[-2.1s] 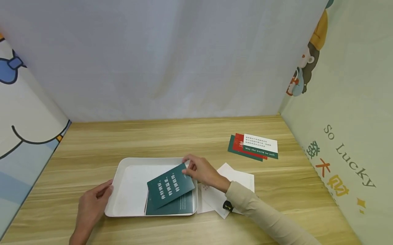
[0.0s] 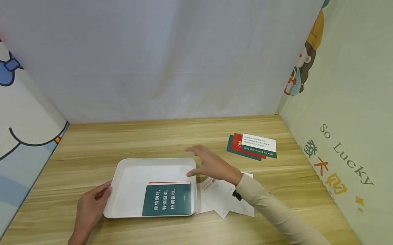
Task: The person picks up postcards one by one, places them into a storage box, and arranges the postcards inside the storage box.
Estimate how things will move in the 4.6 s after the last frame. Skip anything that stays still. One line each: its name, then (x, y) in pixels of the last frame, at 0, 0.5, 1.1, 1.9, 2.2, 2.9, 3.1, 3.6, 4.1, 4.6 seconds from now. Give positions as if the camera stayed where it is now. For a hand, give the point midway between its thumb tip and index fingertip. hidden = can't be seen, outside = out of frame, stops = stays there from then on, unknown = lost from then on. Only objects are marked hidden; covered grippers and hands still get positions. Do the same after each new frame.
white postcard: (219, 195) (219, 195) (220, 194) (219, 192) (221, 189) (222, 183) (222, 180) (224, 175) (224, 166) (223, 159)
pink postcard with red text: (209, 183) (209, 183) (209, 183) (211, 180) hidden hidden hidden (226, 182) stops
white postcard: (241, 202) (241, 202) (241, 202) (240, 194) (239, 194) (239, 193) (239, 192) (242, 193) (253, 198) (253, 198)
right hand: (185, 160) (215, 156) (215, 175) (210, 178) (212, 176) (213, 170) (213, 168) (216, 160) (217, 151) (218, 144)

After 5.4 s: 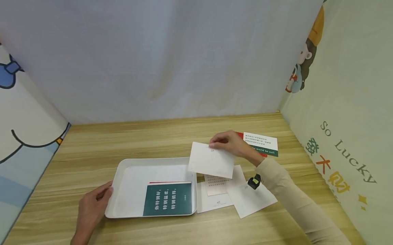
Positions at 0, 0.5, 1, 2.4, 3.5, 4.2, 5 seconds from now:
white postcard: (211, 161) (198, 167) (184, 174) (166, 192) (169, 197) stops
right hand: (206, 145) (194, 150) (180, 158) (161, 174) (165, 180) (169, 171) (211, 152)

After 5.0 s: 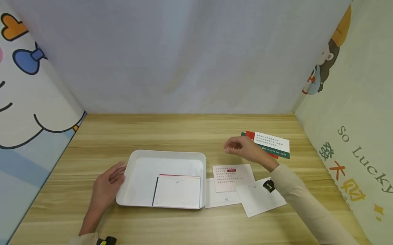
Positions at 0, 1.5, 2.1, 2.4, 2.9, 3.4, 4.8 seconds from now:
pink postcard with red text: (234, 178) (234, 178) (234, 175) (235, 174) (236, 172) (236, 166) (205, 171)
right hand: (221, 148) (229, 168) (228, 165) (231, 162) (232, 158) (233, 153) (206, 155)

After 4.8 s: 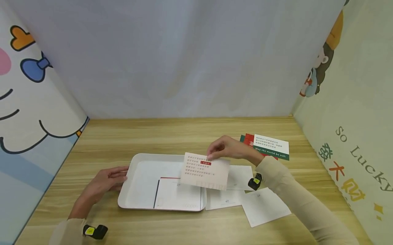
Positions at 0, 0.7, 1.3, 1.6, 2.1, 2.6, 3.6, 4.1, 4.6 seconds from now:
pink postcard with red text: (204, 171) (194, 176) (189, 182) (184, 186) (180, 189) (178, 193) stops
right hand: (206, 157) (196, 161) (189, 166) (184, 169) (180, 172) (178, 176) (180, 178) (193, 160) (219, 156)

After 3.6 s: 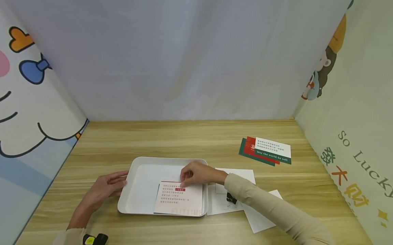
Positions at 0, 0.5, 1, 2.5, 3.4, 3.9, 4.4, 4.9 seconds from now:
white postcard: (238, 176) (238, 176) (238, 176) (243, 182) (244, 179) (243, 171) (237, 170) (220, 175)
right hand: (181, 181) (194, 163) (220, 159) (231, 170) (233, 163) (234, 156) (226, 153) (212, 156)

